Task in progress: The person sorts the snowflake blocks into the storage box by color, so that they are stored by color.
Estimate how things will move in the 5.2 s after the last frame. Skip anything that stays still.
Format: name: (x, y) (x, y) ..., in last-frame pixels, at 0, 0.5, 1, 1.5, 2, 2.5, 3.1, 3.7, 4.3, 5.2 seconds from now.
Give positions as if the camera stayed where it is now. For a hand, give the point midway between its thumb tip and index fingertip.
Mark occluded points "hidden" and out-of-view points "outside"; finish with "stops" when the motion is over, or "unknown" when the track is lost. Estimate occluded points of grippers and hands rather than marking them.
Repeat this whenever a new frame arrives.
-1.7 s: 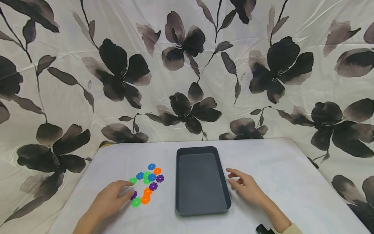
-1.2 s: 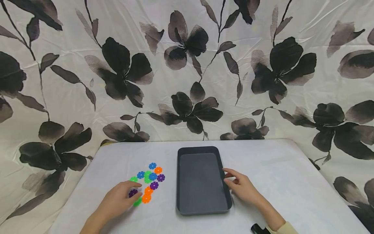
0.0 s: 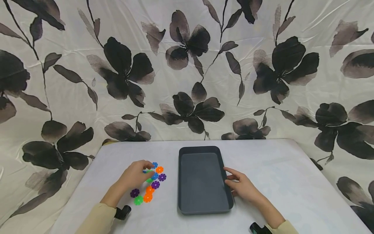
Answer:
orange snowflake block: (160, 170) (160, 170) (160, 169) (159, 167) (165, 157) (183, 149) (199, 149) (208, 153) (211, 156) (213, 156)
left hand: (150, 169) (154, 167) (156, 168) (157, 166) (160, 154) (178, 146) (192, 147) (201, 152) (203, 153) (206, 154)

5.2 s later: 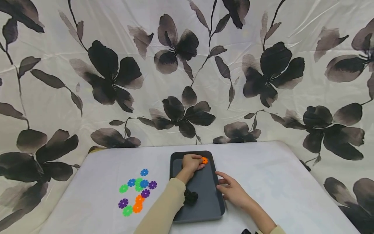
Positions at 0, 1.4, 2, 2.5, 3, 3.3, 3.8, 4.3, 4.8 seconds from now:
orange snowflake block: (138, 207) (138, 207) (138, 207) (138, 207) (138, 207) (138, 207) (138, 207) (134, 201) (133, 201)
left hand: (197, 158) (198, 156) (199, 157) (191, 149) (160, 156) (143, 170) (131, 192) (135, 200) (135, 200)

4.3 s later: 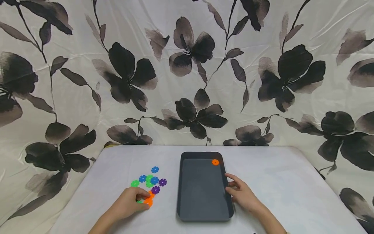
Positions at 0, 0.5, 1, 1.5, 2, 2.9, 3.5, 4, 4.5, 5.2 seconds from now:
orange snowflake block: (148, 202) (148, 202) (157, 189) (184, 170) (202, 159) (209, 155) (207, 159) stops
left hand: (146, 201) (146, 201) (155, 185) (179, 166) (196, 157) (202, 154) (201, 157) stops

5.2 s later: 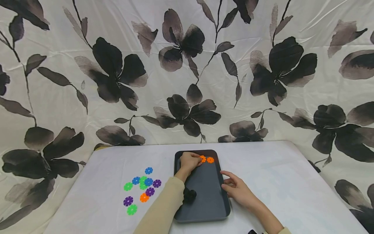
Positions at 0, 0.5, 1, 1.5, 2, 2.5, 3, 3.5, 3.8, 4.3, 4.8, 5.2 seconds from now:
orange snowflake block: (144, 198) (144, 198) (144, 198) (144, 198) (144, 198) (144, 198) (144, 198) (144, 198) (144, 198) (142, 191) (141, 188) (155, 169)
left hand: (195, 157) (195, 157) (196, 157) (197, 157) (197, 159) (194, 156) (164, 166) (142, 181) (139, 185) (140, 190) (138, 183) (151, 165)

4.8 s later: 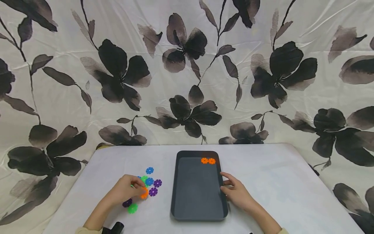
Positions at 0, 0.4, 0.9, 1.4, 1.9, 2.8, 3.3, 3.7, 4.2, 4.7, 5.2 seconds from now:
orange snowflake block: (144, 193) (159, 172) (180, 161) (194, 154) (197, 153) (196, 159) stops
left hand: (142, 187) (154, 168) (175, 157) (188, 151) (190, 150) (190, 156) (190, 157) (189, 158) (192, 160) stops

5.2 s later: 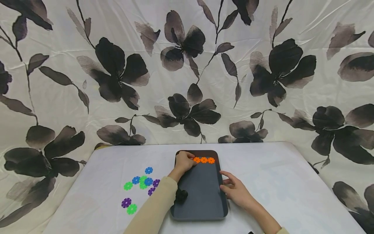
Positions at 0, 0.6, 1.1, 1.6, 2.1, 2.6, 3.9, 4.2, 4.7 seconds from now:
blue snowflake block: (136, 180) (136, 180) (136, 180) (136, 180) (136, 180) (136, 179) (149, 165) (161, 163) (184, 161)
left hand: (191, 159) (191, 158) (185, 150) (157, 161) (131, 172) (131, 176) (145, 162) (157, 159) (179, 157)

